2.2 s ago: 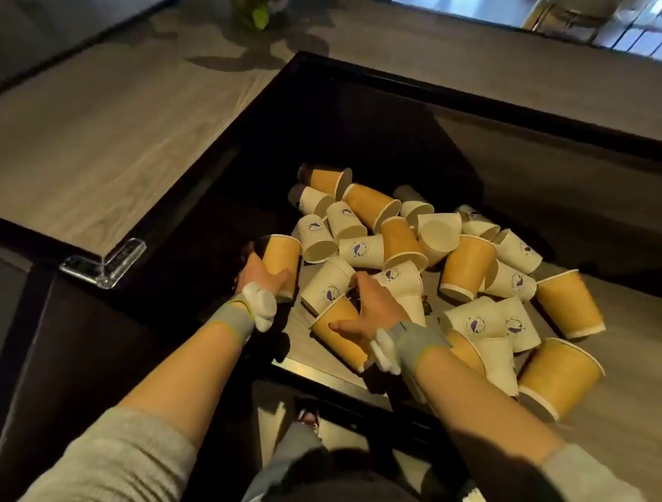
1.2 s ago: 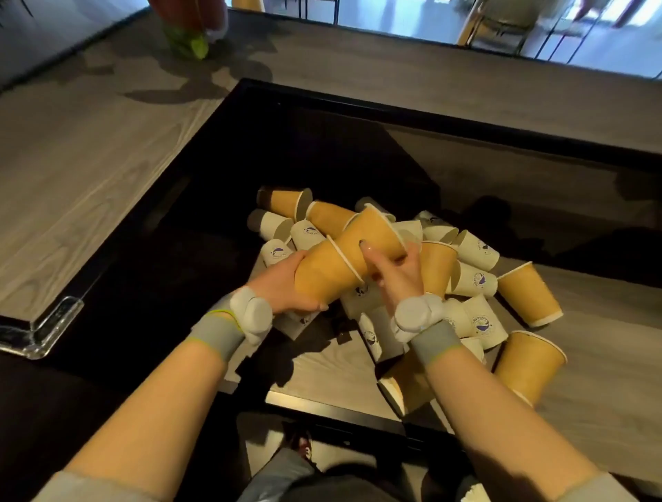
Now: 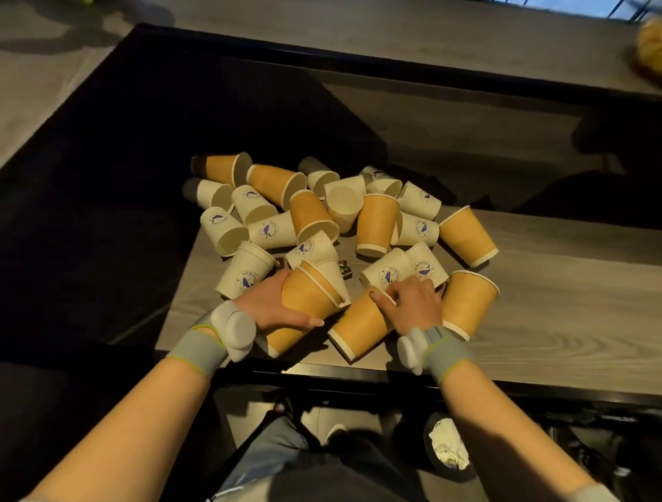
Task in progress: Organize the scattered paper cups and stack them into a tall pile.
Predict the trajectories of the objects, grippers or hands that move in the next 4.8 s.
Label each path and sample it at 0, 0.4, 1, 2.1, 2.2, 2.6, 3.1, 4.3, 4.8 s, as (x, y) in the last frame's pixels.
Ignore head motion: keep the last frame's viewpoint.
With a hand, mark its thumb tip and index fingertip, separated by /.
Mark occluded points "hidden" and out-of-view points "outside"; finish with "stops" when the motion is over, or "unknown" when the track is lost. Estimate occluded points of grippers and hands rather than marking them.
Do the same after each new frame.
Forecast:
brown paper cup: (298, 308) (281, 314) (351, 292) (369, 335) (369, 335) (373, 327) (372, 329) (372, 315) (369, 314)
brown paper cup: (322, 282) (309, 288) (381, 266) (380, 307) (380, 306) (385, 295) hidden hidden hidden
brown paper cup: (363, 324) (395, 326) (457, 277) hidden hidden hidden hidden hidden hidden
brown paper cup: (467, 303) (467, 303) (467, 303) (467, 303) (463, 306) (495, 276) (391, 296) (381, 279) hidden
brown paper cup: (468, 236) (468, 236) (468, 236) (468, 236) (468, 236) (468, 236) (468, 236) (469, 237) (407, 256)
left hand: (325, 327)/(302, 273) (317, 333)/(292, 279) (391, 310)/(370, 248) (365, 289)/(370, 276) (361, 286)/(370, 275) (367, 275)/(374, 264) (358, 257)/(384, 264) (360, 254)/(365, 249) (343, 235)/(377, 239)
right hand: (372, 289)/(386, 300) (401, 267)/(394, 293) (394, 244)/(374, 251) (460, 286)/(490, 265) (455, 297)/(486, 281) (520, 262)/(515, 265) (388, 314)/(401, 316) (453, 243)/(480, 221) (385, 284)/(428, 243)

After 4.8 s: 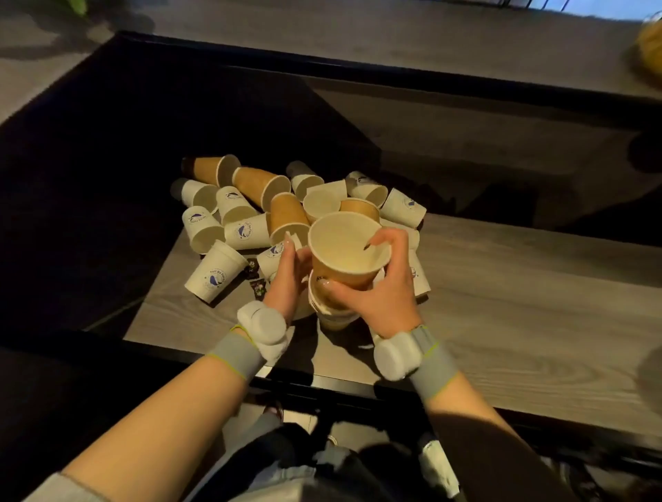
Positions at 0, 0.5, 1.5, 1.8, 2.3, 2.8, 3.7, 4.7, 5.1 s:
brown paper cup: (348, 259) (343, 280) (343, 280) (343, 280) (343, 280) hidden hidden hidden hidden
brown paper cup: (359, 210) (359, 210) (359, 210) (349, 227) (366, 195) (343, 264) (342, 276) stops
brown paper cup: (288, 217) (288, 217) (288, 217) (288, 217) (288, 217) (288, 217) (287, 214) (277, 178) (312, 171)
left hand: (295, 235)/(332, 241) (322, 251)/(325, 244) (320, 256)/(329, 255) (321, 254)/(330, 254) (304, 237)/(333, 253) (309, 235)/(343, 242) (277, 220)/(266, 210) (254, 157)/(239, 166) (263, 175)/(251, 162)
right hand: (322, 286)/(366, 246) (359, 274)/(364, 239) (346, 207)/(355, 191) (350, 194)/(355, 209) (394, 163)/(393, 186) (338, 279)/(348, 296) (306, 193)/(317, 201) (281, 155)/(286, 154) (326, 140)/(330, 154)

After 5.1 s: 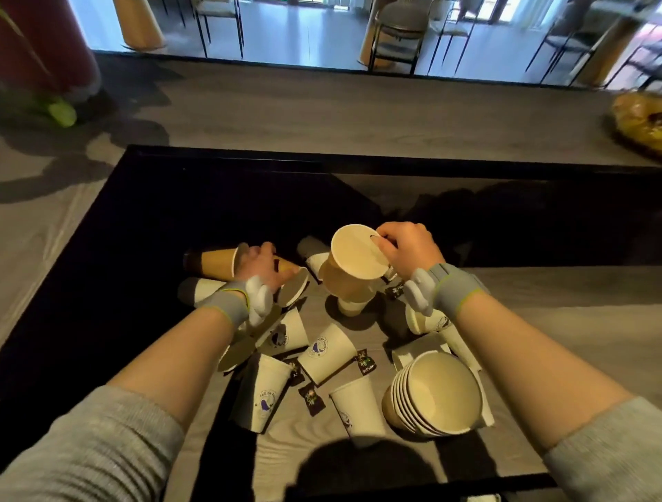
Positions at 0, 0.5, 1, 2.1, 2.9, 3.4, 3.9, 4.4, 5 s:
brown paper cup: (354, 262) (373, 268) (377, 265) (390, 274) (462, 374) (420, 382) (449, 395) hidden hidden
brown paper cup: (289, 277) (301, 279) (304, 281) (308, 253) (363, 310) (369, 329) (430, 325) (460, 361) (431, 372)
left hand: (293, 268)/(272, 252) (311, 285)/(281, 250) (305, 286)/(276, 251) (307, 241)/(280, 238) (347, 283)/(344, 302) (348, 304)/(352, 319) (400, 298)/(404, 295) (456, 327)/(413, 305) (407, 341)/(395, 325)
right hand: (374, 234)/(375, 245) (394, 241)/(393, 247) (401, 240)/(399, 248) (428, 253)/(417, 255) (485, 330)/(473, 331) (428, 358)/(410, 324) (488, 309)/(448, 288) (506, 304)/(445, 298) (458, 336)/(427, 326)

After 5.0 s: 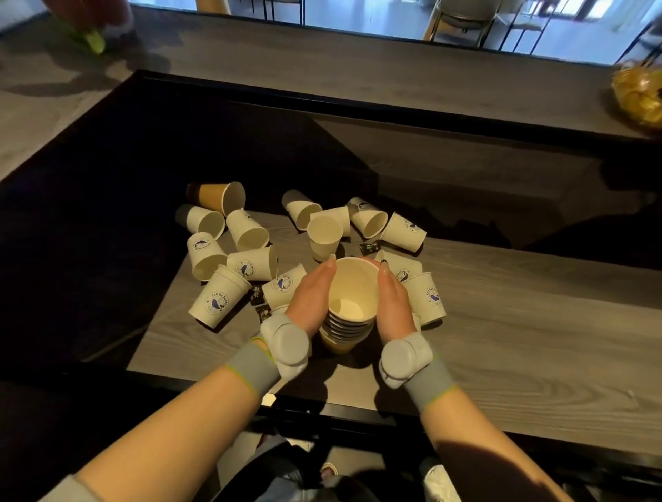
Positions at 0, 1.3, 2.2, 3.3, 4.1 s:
brown paper cup: (339, 343) (339, 343) (339, 343) (339, 343) (333, 321)
brown paper cup: (352, 291) (346, 272) (346, 272) hidden hidden
brown paper cup: (217, 197) (221, 196) (231, 164) (356, 227) (346, 259)
left hand: (334, 259)/(336, 254) (235, 193)/(201, 180) (235, 159)/(206, 148) (323, 189)/(340, 202) (323, 248)/(339, 246)
right hand: (382, 263)/(362, 257) (305, 187)/(306, 197) (284, 178)/(286, 171) (336, 231)/(368, 165) (346, 266)/(353, 237)

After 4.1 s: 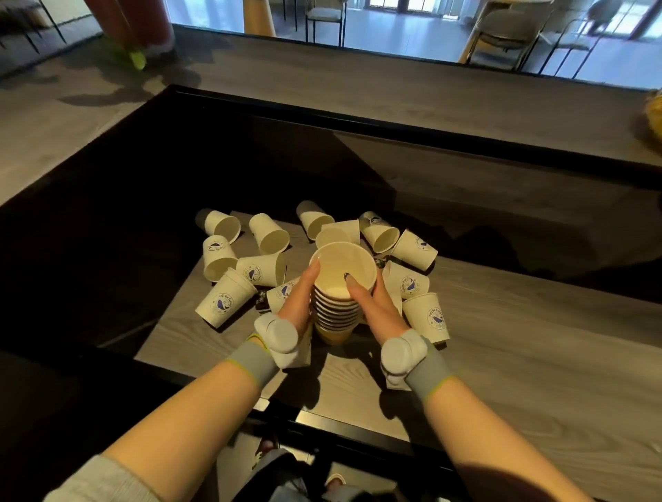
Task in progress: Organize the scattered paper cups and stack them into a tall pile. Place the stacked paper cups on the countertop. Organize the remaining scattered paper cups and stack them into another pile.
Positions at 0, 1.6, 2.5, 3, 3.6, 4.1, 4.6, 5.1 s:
brown paper cup: (335, 332) (246, 55) stops
brown paper cup: (342, 271) outside outside hidden hidden hidden hidden hidden
white paper cup with blue logo: (225, 298) (225, 298) (225, 298) (225, 298) (229, 294) (229, 306) (237, 302) (254, 278)
white paper cup with blue logo: (299, 350) (299, 350) (299, 350) (299, 350) (300, 339) (334, 310) (269, 267) (272, 254)
left hand: (321, 259)/(340, 259) outside (175, 5)/(192, 52) (222, 207)/(231, 223) (233, 307)/(207, 284) (235, 321)/(216, 304) (247, 318)/(257, 283) (269, 286)/(266, 235)
right hand: (342, 279)/(354, 251) outside outside/(293, 1) (314, 210)/(312, 214) (282, 339)/(305, 318) (327, 297)/(347, 290) (277, 256)/(276, 249) (308, 251)/(319, 247)

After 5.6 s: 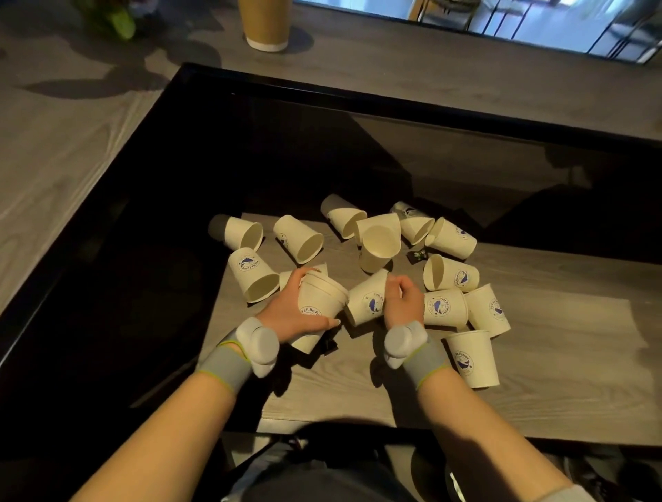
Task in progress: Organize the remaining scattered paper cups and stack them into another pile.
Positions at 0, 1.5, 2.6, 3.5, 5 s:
white paper cup with blue logo: (314, 313) (395, 348) (411, 335) (434, 324) (385, 339)
white paper cup with blue logo: (369, 298) (413, 313) hidden hidden hidden
white paper cup with blue logo: (473, 358) (498, 324) (439, 302) hidden hidden
white paper cup with blue logo: (445, 308) (445, 308) (445, 308) (454, 285) (385, 311)
left hand: (336, 320)/(319, 270) (429, 354)/(401, 299) (443, 333)/(419, 281) (481, 326)/(443, 249) (369, 300)/(379, 298)
right hand: (390, 275)/(385, 289) (485, 308)/(506, 305) (474, 321)/(477, 298) (471, 277)/(445, 264) (401, 334)/(380, 327)

